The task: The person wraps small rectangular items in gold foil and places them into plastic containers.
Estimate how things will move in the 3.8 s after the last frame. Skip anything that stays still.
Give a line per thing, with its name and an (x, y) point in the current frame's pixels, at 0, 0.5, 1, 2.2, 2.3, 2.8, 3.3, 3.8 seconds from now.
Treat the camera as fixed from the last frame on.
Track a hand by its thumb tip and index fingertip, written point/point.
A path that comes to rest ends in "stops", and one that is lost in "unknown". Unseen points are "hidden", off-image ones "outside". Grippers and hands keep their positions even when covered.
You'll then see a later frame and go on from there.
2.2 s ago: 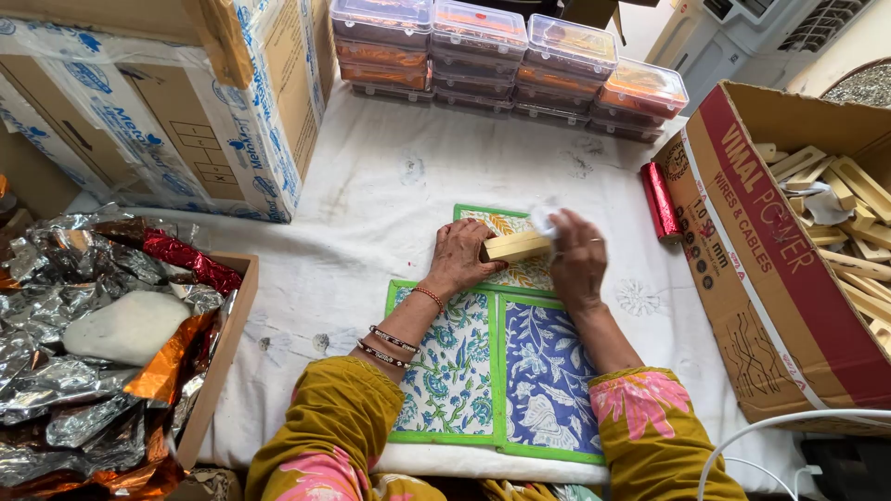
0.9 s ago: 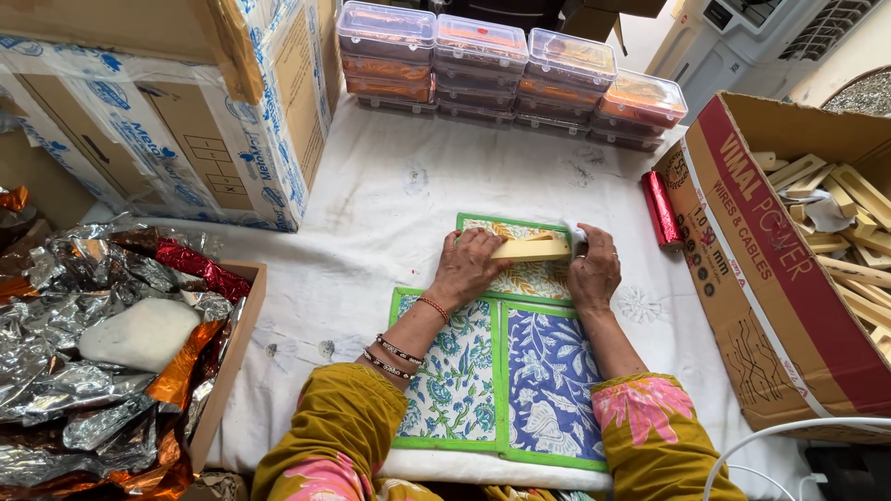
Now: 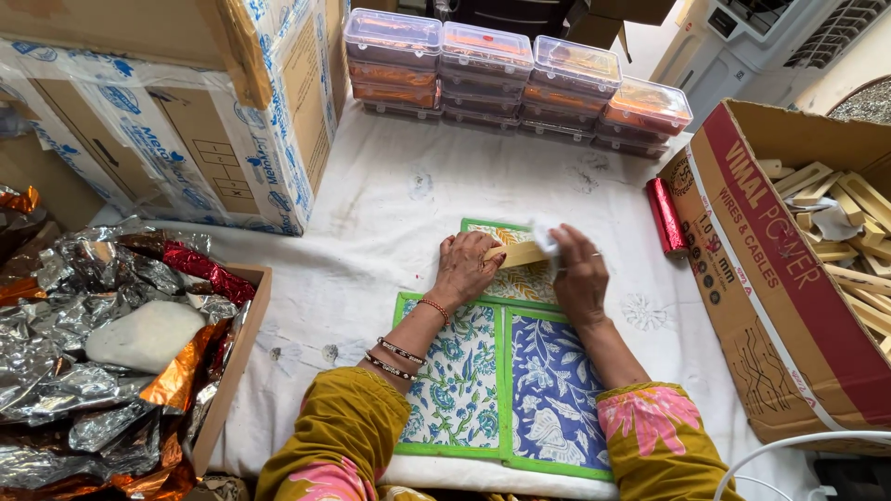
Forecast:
small white cloth: (546, 241) (564, 242) (607, 251) stops
left hand: (502, 256)/(497, 249) (501, 270)/(496, 239) (498, 270)/(501, 239) (506, 277)/(497, 223) (503, 276)/(493, 230) (502, 269)/(499, 237) (511, 283)/(514, 269) (307, 283)/(293, 236)
right hand: (559, 245)/(556, 230) (585, 250)/(574, 235) (527, 273)/(534, 237) (537, 256)/(543, 230) (530, 263)/(536, 235) (526, 269)/(528, 242) stops

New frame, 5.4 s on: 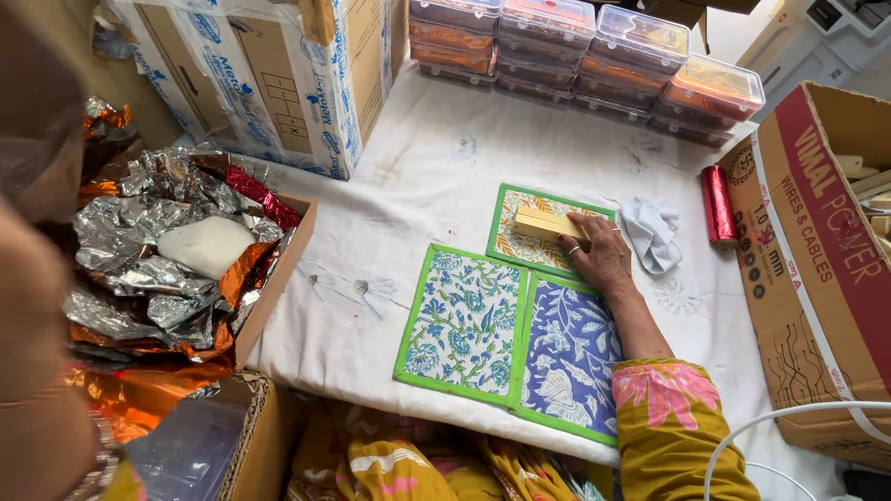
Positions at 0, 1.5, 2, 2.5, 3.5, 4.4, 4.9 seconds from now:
stack of pale yellow rectangular sticks: (548, 224) (559, 221) (558, 222) (557, 223) (585, 210) stops
copper-gold and silver foil sheet: hidden (472, 230) (461, 230) (471, 225) (517, 227) (471, 231) (502, 211)
right hand: (560, 239)/(572, 216) (566, 238)/(580, 212) (565, 239)/(582, 215) (566, 240)/(582, 216) (589, 226)/(606, 210) stops

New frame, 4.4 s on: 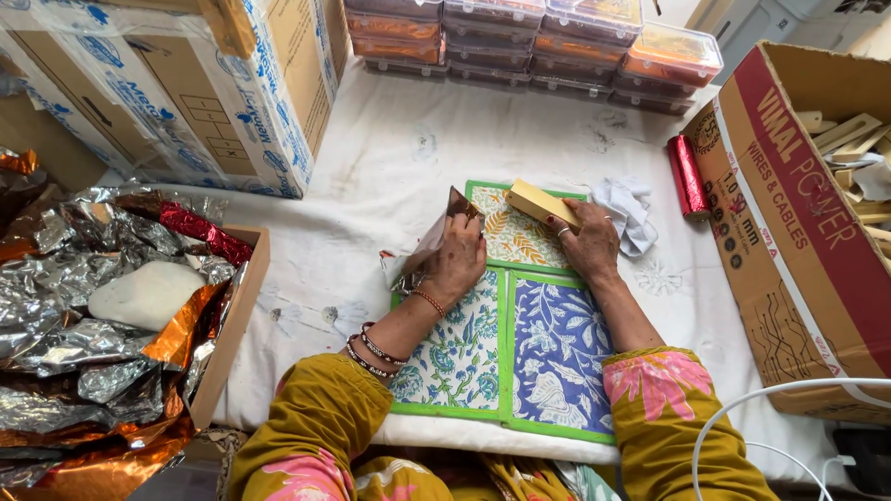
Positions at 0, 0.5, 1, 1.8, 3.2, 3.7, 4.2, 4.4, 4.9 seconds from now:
stack of pale yellow rectangular sticks: (542, 206) (546, 204) (543, 205) (547, 201) (495, 222) (498, 235) (502, 245) (502, 251) (531, 208)
copper-gold and silver foil sheet: (434, 239) (464, 215) (443, 211) (462, 216) (490, 205) (503, 208) (509, 231) (520, 231) (516, 210)
left hand: (485, 243)/(477, 230) (499, 250)/(510, 244) (500, 240)/(504, 238) (491, 265)/(500, 253) (507, 267)/(495, 231) (462, 200)/(444, 173) (497, 231)/(497, 225) (510, 251)/(504, 235) (504, 249)/(508, 214)
right hand: (551, 222)/(566, 201) (552, 222)/(566, 201) (551, 221)/(566, 201) (556, 217)/(573, 197) (509, 242)/(525, 221) (515, 249)/(522, 219) (515, 259)/(521, 230) (526, 255)/(526, 227) (544, 231)/(556, 201)

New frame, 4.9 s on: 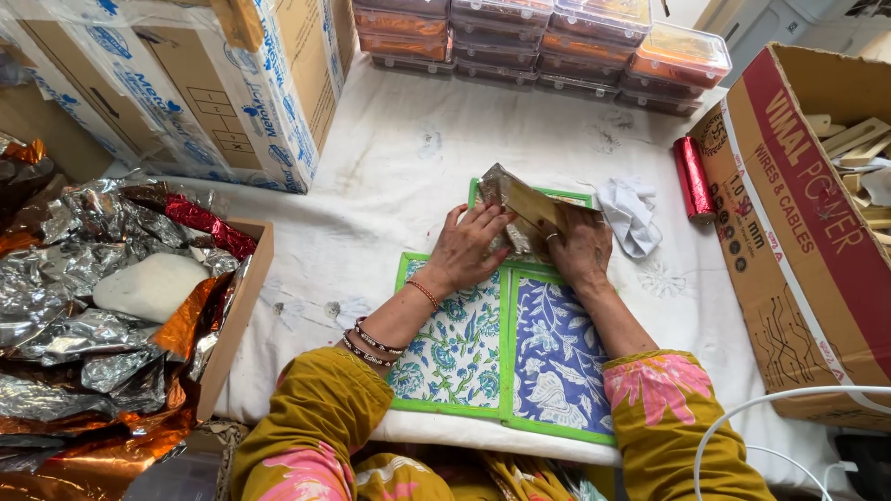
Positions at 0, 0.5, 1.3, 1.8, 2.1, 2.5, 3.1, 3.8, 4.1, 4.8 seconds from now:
stack of pale yellow rectangular sticks: (533, 207) (529, 211) (534, 202) (528, 199) (539, 200) (542, 196) (520, 225) (527, 234) (523, 234) (507, 233)
copper-gold and silver foil sheet: (518, 209) (506, 202) (510, 191) (539, 182) (538, 184) (528, 180) (528, 177) (529, 193) stops
left hand: (506, 248)/(510, 213) (497, 250)/(492, 247) (541, 272)/(522, 237) (526, 226)/(525, 214) (538, 262)/(535, 246) (518, 213)/(502, 192) (513, 211)/(511, 203) (506, 224)/(499, 198) (495, 226)/(503, 202) (479, 185)/(488, 187)
right hand: (546, 230)/(558, 201) (539, 229)/(553, 203) (542, 216)/(557, 199) (539, 223)/(553, 198) (548, 218)/(562, 200) (548, 217)/(565, 195) (518, 241)/(527, 215) (573, 204)/(555, 204) (556, 218)/(548, 207) (528, 242)/(518, 221)

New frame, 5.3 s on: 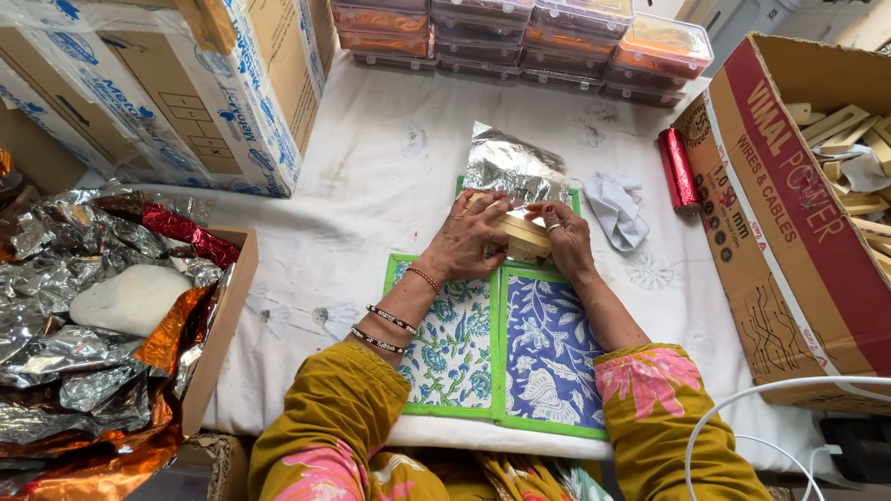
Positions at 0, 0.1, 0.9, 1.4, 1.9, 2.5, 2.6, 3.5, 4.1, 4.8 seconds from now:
stack of pale yellow rectangular sticks: (517, 234) (517, 234) (522, 231) (508, 233) (501, 230) (500, 231) (502, 230) (498, 221) (508, 222) (507, 233)
left hand: (503, 257)/(501, 249) (501, 253)/(501, 248) (492, 235)/(510, 212) (493, 244)/(505, 221) (483, 245)/(495, 217) (486, 256)/(504, 216) (488, 251)/(503, 216) (488, 235)/(497, 211) (487, 224)/(495, 211) (490, 207)/(482, 200)
right hand: (545, 206)/(530, 207) (539, 208)/(528, 210) (557, 199)/(545, 205) (524, 228)/(526, 216) (507, 242)/(516, 220) (509, 245)/(515, 220) (508, 245)/(514, 219) (517, 231)/(514, 214) (515, 237)/(517, 215) (528, 219)/(528, 221)

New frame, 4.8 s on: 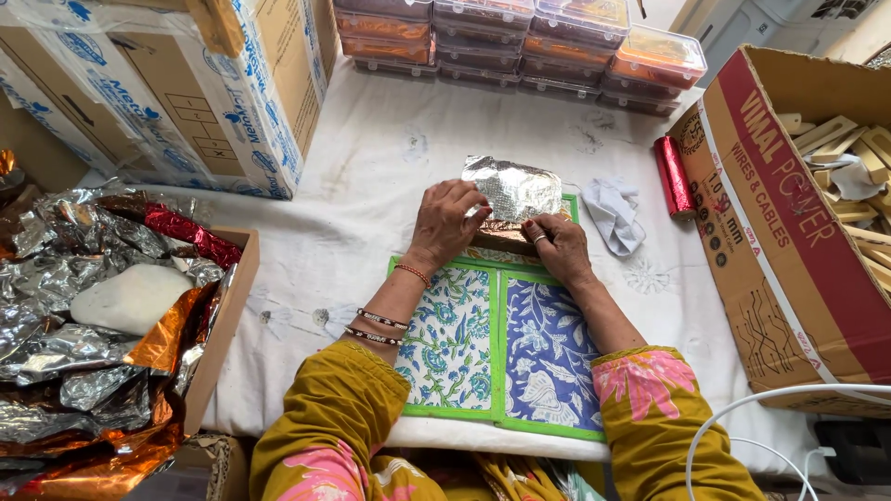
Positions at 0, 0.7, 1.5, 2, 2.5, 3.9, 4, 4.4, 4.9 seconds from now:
copper-gold and silver foil sheet: (511, 199) (511, 203) (509, 196) (514, 196) (507, 213) (504, 223) stops
left hand: (490, 210)/(482, 203) (490, 245)/(494, 218) (483, 234)/(485, 216) (481, 236)/(482, 207) (480, 220)/(470, 216) (482, 226)/(475, 216) (486, 227)/(482, 211) (484, 244)/(484, 223) (484, 225)/(478, 222)
right hand: (527, 223)/(528, 225) (557, 209)/(558, 210) (525, 221)/(522, 219) (520, 236)/(526, 218) (529, 222)/(531, 227) (525, 226)/(528, 228) (526, 225)/(530, 229) (516, 242)/(521, 223) (522, 230)/(521, 227)

